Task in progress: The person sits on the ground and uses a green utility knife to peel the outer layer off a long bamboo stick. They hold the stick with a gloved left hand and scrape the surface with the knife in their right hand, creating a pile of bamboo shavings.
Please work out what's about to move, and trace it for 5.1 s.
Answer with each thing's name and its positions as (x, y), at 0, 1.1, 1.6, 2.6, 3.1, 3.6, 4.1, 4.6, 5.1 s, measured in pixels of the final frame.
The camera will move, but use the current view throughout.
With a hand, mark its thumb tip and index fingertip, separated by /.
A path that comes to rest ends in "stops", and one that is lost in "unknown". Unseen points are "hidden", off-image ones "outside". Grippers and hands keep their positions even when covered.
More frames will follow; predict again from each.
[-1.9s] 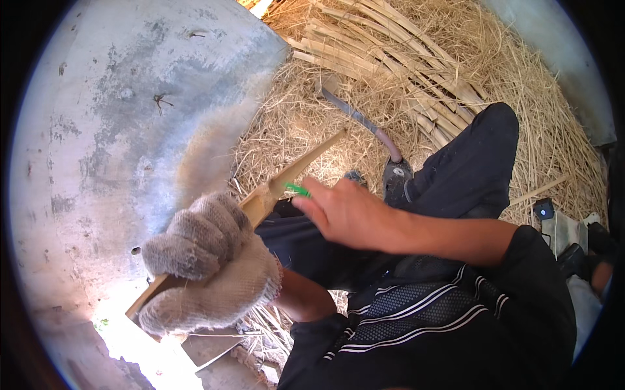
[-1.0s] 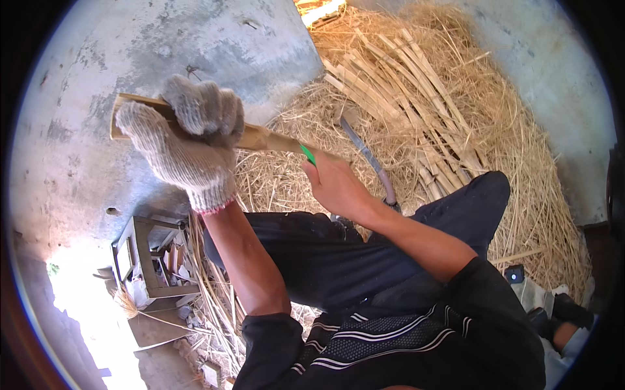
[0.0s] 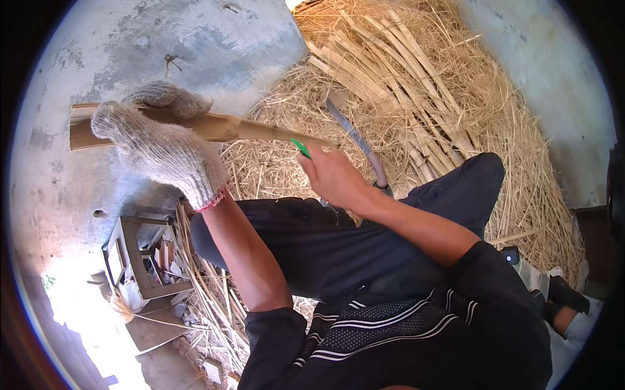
long split bamboo stick: (234, 128) (273, 127) (269, 128) (267, 133) (262, 137) (250, 133) (274, 125) (250, 138) (245, 138)
green utility knife: (301, 148) (326, 152) (311, 146) (339, 140) (308, 153) (316, 150) (355, 159) (319, 147) (326, 147)
left hand: (107, 111)/(136, 102) (143, 92)/(197, 104) (128, 97)/(185, 107) (131, 97)/(186, 109) (113, 110)/(175, 123) (117, 109)/(164, 118) (128, 101)/(190, 122) (110, 134)/(165, 152) (110, 131)/(162, 153)
right hand: (308, 159)/(315, 153) (325, 157)/(333, 162) (311, 161)/(316, 158) (336, 150)/(339, 154) (310, 161)/(314, 164) (318, 156)/(325, 157) (354, 169)/(357, 172) (320, 152)/(323, 157) (326, 154)/(332, 153)

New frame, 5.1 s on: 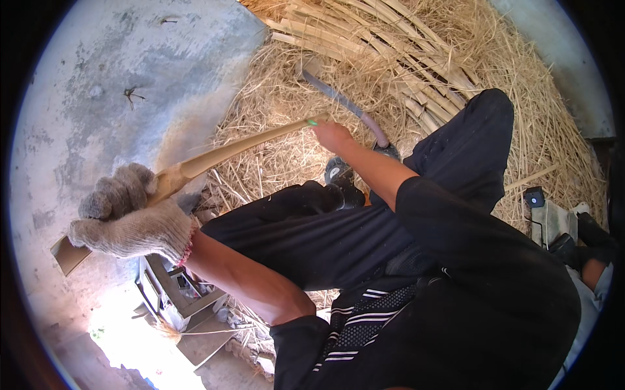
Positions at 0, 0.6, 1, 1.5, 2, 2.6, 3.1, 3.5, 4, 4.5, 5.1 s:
long split bamboo stick: (189, 169) (206, 169) (218, 168) (226, 187) (205, 198) (229, 209) (220, 210) (220, 206) (213, 210) (224, 196) (218, 203)
green utility knife: (311, 123) (355, 124) (328, 107) (319, 106) (305, 93) (295, 163) (269, 182) (296, 160) (274, 166) (301, 148) (323, 143)
left hand: (71, 228)/(120, 220) (79, 245)/(130, 240) (84, 257)/(133, 249) (107, 298)/(155, 278) (123, 315)/(138, 239) (135, 234)/(175, 243) (129, 236)/(163, 245) (123, 235)/(164, 246) (126, 235)/(166, 247) (129, 215)/(167, 234) (119, 216)/(154, 232)
right hand: (313, 129)/(321, 126) (360, 134)/(365, 131) (317, 117)/(329, 126) (317, 114)/(323, 113) (310, 103)/(313, 99) (302, 184)/(311, 174) (281, 194)/(291, 182) (302, 177)/(311, 168) (286, 178)/(295, 169) (305, 159)/(315, 153) (325, 148)/(332, 143)

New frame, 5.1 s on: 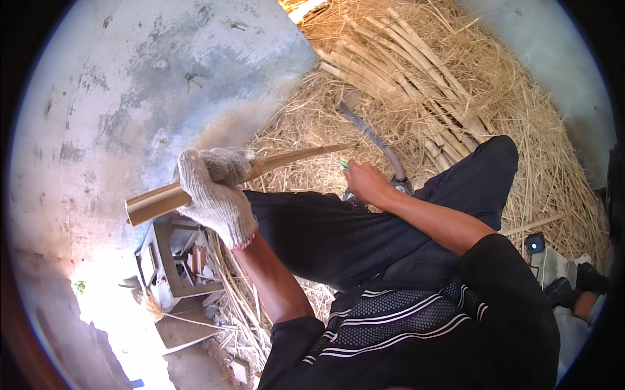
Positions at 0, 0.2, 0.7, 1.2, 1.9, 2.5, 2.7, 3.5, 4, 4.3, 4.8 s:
long split bamboo stick: (262, 166) (253, 172) (257, 164) (250, 171) (239, 172) (237, 160) (241, 152) (235, 140) (246, 133) (235, 126) (264, 86)
green utility knife: (343, 164) (288, 164) (329, 161) (301, 167) (299, 165) (304, 156) (309, 155) (310, 143) (311, 142) (309, 140) (315, 128)
left hand: (186, 151)/(206, 174) (175, 151)/(199, 177) (191, 153)/(206, 185) (181, 175)/(203, 201) (183, 179)/(207, 197) (175, 155)/(195, 183) (175, 137)/(193, 166) (171, 110)/(185, 138) (187, 98)/(196, 126) (172, 99)/(185, 125) (181, 69)/(215, 96)
right hand: (344, 168)/(350, 165) (298, 173)/(305, 166) (328, 165)/(335, 167) (306, 175)/(310, 173) (304, 174)/(314, 170) (306, 167)/(315, 163) (311, 163)/(320, 161) (309, 149)/(319, 156) (317, 152)/(324, 146) (311, 147)/(315, 145) (319, 140)/(330, 141)

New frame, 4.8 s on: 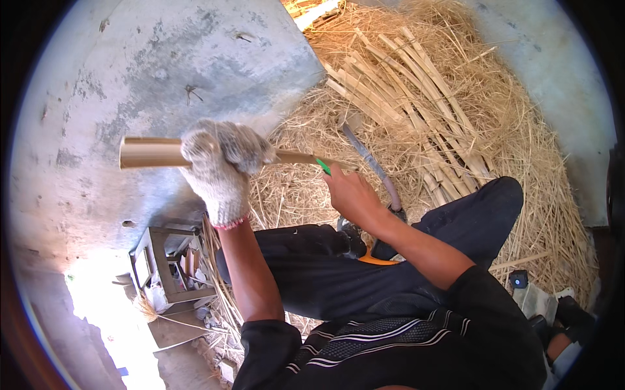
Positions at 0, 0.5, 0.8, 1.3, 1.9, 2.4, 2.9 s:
long split bamboo stick: (280, 156) (264, 166) (244, 192) (249, 186) (270, 183) (241, 195) (249, 197)
green utility knife: (323, 166) (340, 172) (311, 183) (313, 173) (349, 170) (355, 176) (350, 172)
left hand: (184, 134)/(224, 155) (187, 155)/(223, 165) (151, 189)/(198, 182) (143, 183)/(195, 181) (155, 166)/(201, 173) (142, 225)/(180, 221) (143, 230)/(186, 224)
right hand: (326, 180)/(336, 180) (343, 179)/(351, 179) (313, 195)/(322, 191) (318, 184)/(325, 180) (355, 179)/(358, 175) (356, 175)/(354, 186) (357, 176)/(358, 170)

